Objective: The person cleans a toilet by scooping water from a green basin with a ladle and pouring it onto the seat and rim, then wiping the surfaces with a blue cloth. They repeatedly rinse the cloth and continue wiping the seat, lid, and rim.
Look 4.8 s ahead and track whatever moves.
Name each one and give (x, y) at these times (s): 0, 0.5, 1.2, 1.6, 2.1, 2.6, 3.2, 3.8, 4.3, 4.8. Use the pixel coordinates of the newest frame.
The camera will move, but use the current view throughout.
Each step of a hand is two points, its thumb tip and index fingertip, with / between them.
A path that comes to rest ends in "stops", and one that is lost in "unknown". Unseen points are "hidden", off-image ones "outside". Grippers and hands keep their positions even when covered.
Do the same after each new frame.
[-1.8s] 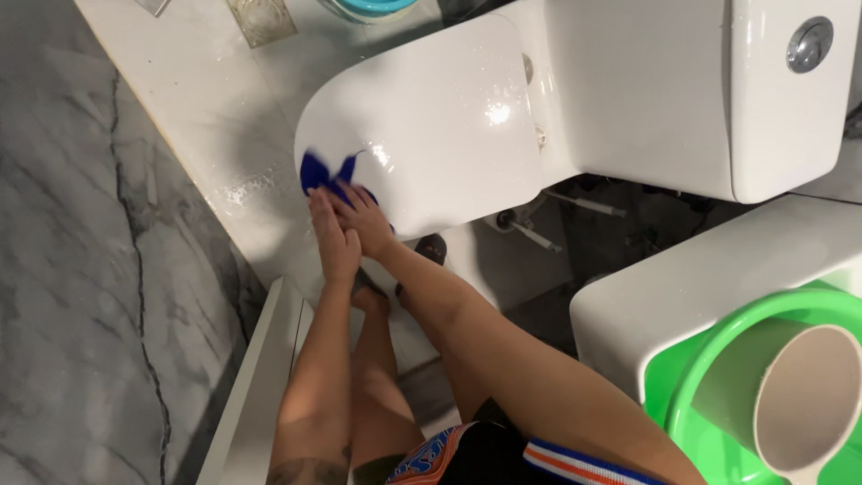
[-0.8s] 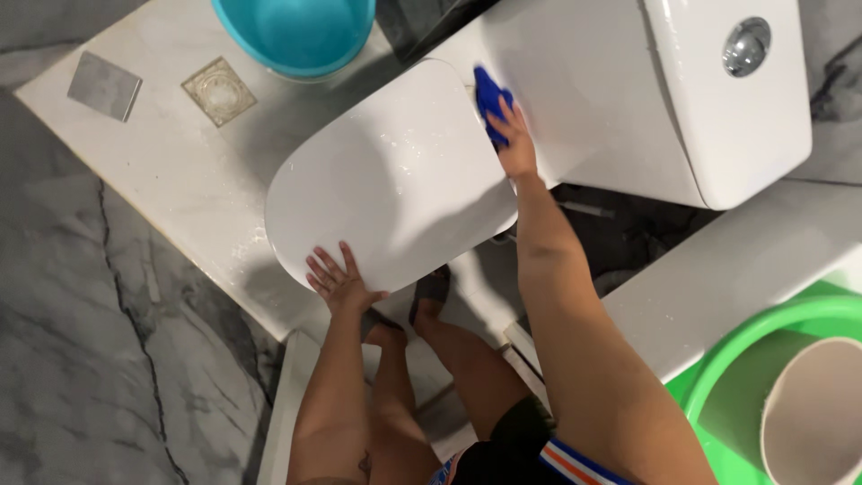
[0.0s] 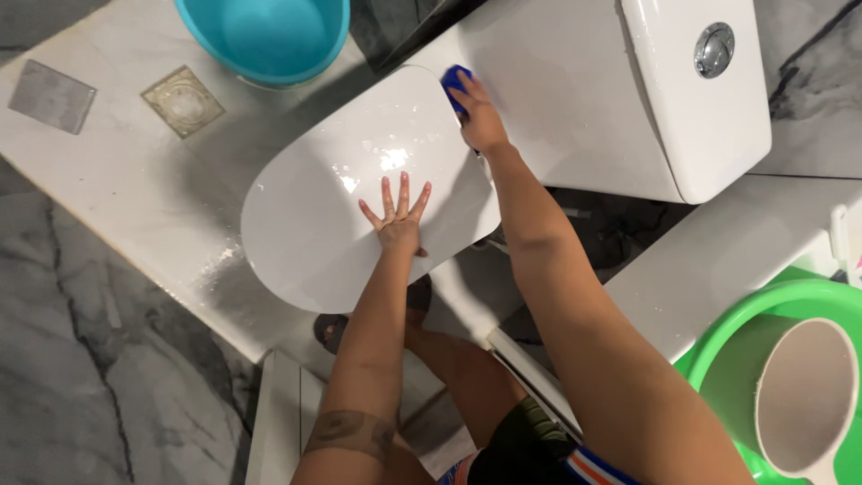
blue cloth: (458, 89) (529, 198) (238, 250) (443, 201) (469, 284) (451, 287) outside outside (131, 399) (338, 310)
white toilet lid: (370, 189) (370, 189) (370, 189) (370, 189) (370, 189) (370, 189) (370, 189) (370, 189) (370, 189) (355, 173)
left hand: (424, 256)/(428, 186) (426, 255)/(434, 181) (269, 309)/(214, 296) (324, 312)/(299, 288) (465, 294)/(439, 237) (454, 306)/(425, 273) outside outside (49, 375)/(68, 392) (340, 313)/(322, 285)
right hand: (468, 117)/(457, 93) (546, 191)/(542, 187) (251, 288)/(229, 266) (435, 211)/(437, 191) (516, 288)/(516, 277) (488, 264)/(439, 255) (23, 366)/(26, 394) outside (238, 302)/(241, 307) (362, 269)/(355, 267)

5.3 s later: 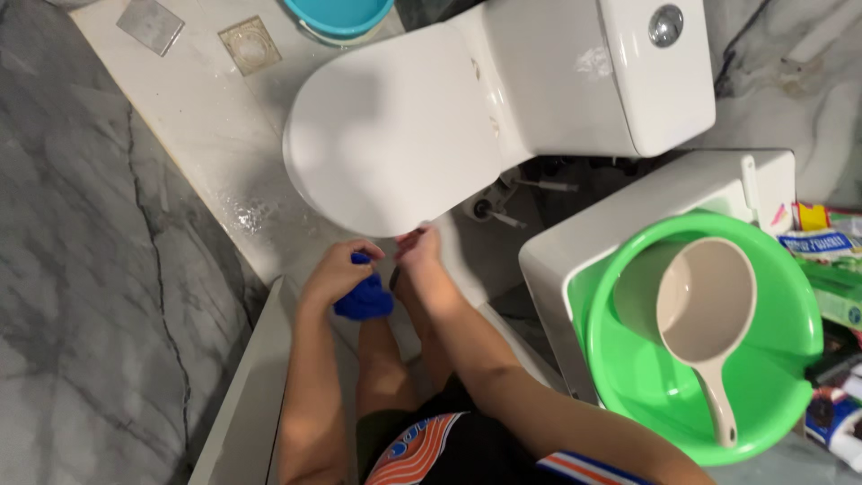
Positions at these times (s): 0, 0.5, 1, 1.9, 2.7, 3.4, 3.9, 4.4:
blue cloth: (364, 295) (377, 275) (404, 265) (544, 77) (500, 11) outside (520, 46) hidden
white toilet lid: (391, 131) (544, 73) (586, 77) (609, 54) stops
left hand: (368, 270)/(378, 258) (394, 254)/(401, 234) (408, 250)/(405, 222) (413, 168)/(399, 144) (543, 112)/(524, 63) (510, 125)/(497, 78) (493, 122)/(487, 82) (499, 111)/(497, 70)
right hand: (421, 222)/(412, 227) (563, 185)/(560, 186) (575, 174)/(600, 165) (576, 81)/(591, 45) (495, 45)/(488, 22) outside (495, 67)/(501, 39) outside

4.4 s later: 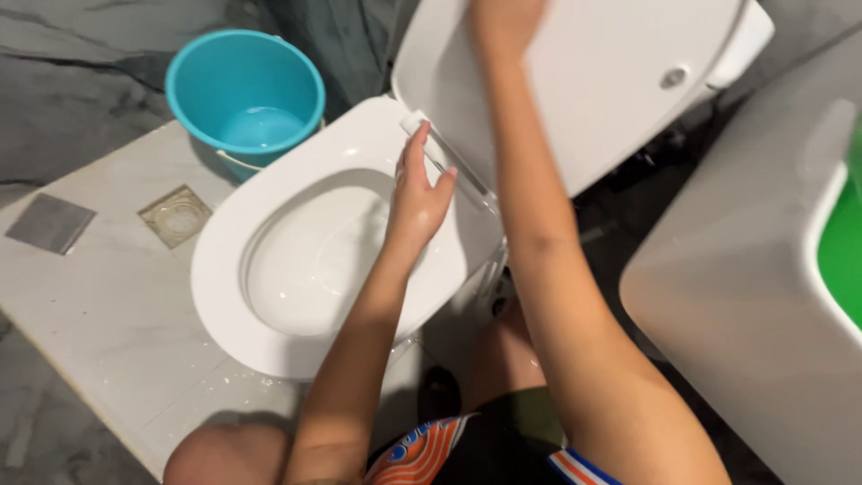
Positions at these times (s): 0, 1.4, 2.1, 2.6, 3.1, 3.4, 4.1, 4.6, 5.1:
blue cloth: hidden (634, 110) (612, 127) (646, 106) (548, 205) (698, 140) (497, 233) (426, 181) (370, 403)
left hand: (454, 176)/(428, 128) outside unknown
right hand: (483, 23)/outside (584, 136)/(611, 84) (566, 147)/(594, 100) (610, 124)/(640, 73) (528, 224)/(533, 193) (646, 165)/(685, 118) (460, 259)/(485, 218) (405, 214)/(404, 179) (352, 400)/(348, 366)

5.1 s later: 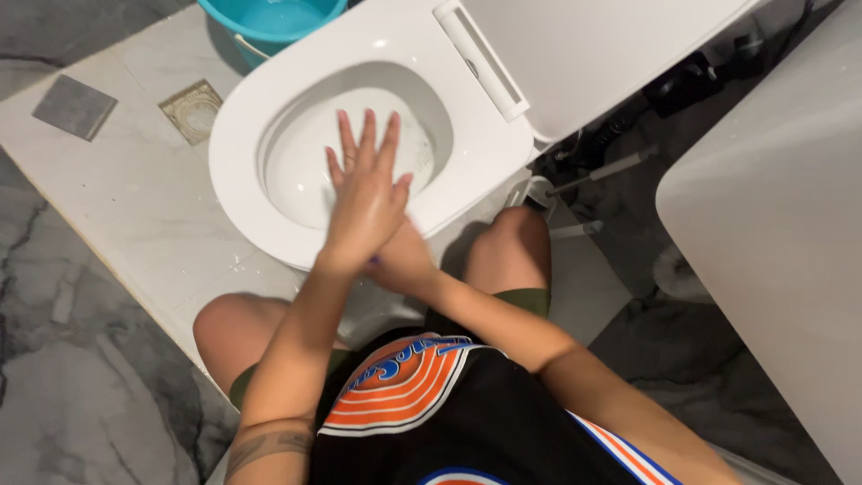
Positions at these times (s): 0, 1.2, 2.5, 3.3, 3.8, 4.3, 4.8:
blue cloth: (376, 259) (158, 147) (523, 125) (501, 75) (499, 103) (514, 106) (510, 147)
left hand: (409, 178)/(393, 116) (271, 205)/(223, 155) (513, 161)/(518, 119) (505, 86)/(503, 76) (515, 102)/(515, 100) (522, 107)/(532, 99) (562, 140)/(556, 132)
right hand: (358, 256)/(353, 222) (181, 191)/(145, 167) (588, 69)/(599, 43) (574, 136)/(578, 120) (575, 144)/(575, 130) (606, 141)/(609, 126) (622, 170)/(623, 155)

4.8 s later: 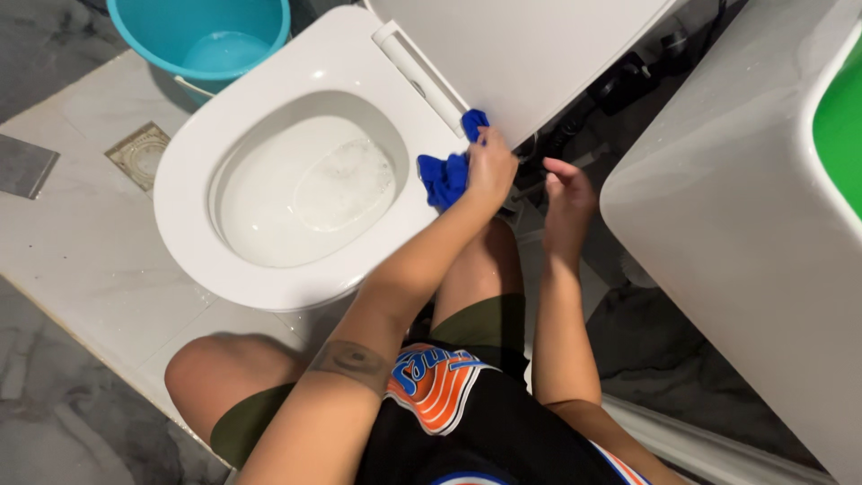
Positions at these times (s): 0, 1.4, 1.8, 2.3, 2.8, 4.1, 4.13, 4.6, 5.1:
blue cloth: (451, 168) (468, 185) (463, 164) (444, 121) (462, 167) (185, 266) (184, 259) (229, 172) (321, 95)
left hand: (499, 154)/(491, 147) (512, 174)/(504, 161) (471, 174)/(464, 138) (422, 69)/(407, 46) (476, 158)/(452, 119) (152, 216)/(116, 212) (152, 204)/(117, 200) (206, 104)/(190, 119) (341, 55)/(305, 28)
right hand: (550, 177)/(548, 162) (539, 187)/(534, 177) (526, 186)/(521, 176) (528, 178)/(522, 169) (519, 183)/(513, 175) (378, 248)/(364, 245) (379, 247)/(365, 243) (442, 239)/(434, 234) (467, 233)/(460, 227)

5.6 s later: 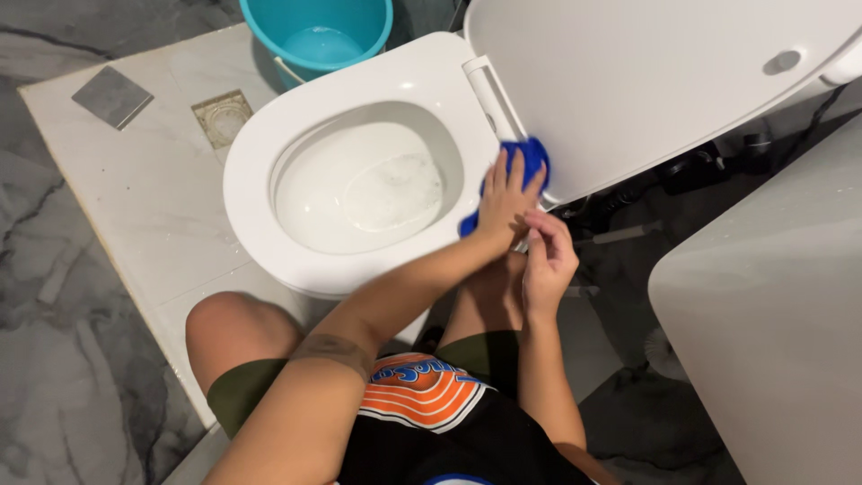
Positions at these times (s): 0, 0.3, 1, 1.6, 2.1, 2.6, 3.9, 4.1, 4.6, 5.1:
blue cloth: (519, 172) (470, 218) (161, 217) (347, 50) (428, 210) (232, 268) (354, 288) (420, 236) (197, 247) (369, 60)
left hand: (535, 195)/(539, 161) (484, 242)/(496, 209) (212, 237)/(180, 208) (359, 65)/(364, 45) (476, 221)/(476, 188) (242, 295)/(246, 256) (201, 288)/(185, 264) (208, 286)/(192, 262) (168, 268)/(117, 243) (144, 255)/(99, 229)
right hand: (533, 231)/(529, 220) (504, 178)/(498, 148) outside (367, 235)/(345, 170) (419, 217)/(411, 165) (341, 277)/(342, 226) (342, 294)/(341, 272) (400, 253)/(402, 233) (183, 272)/(167, 248) (361, 54)/(344, 30)

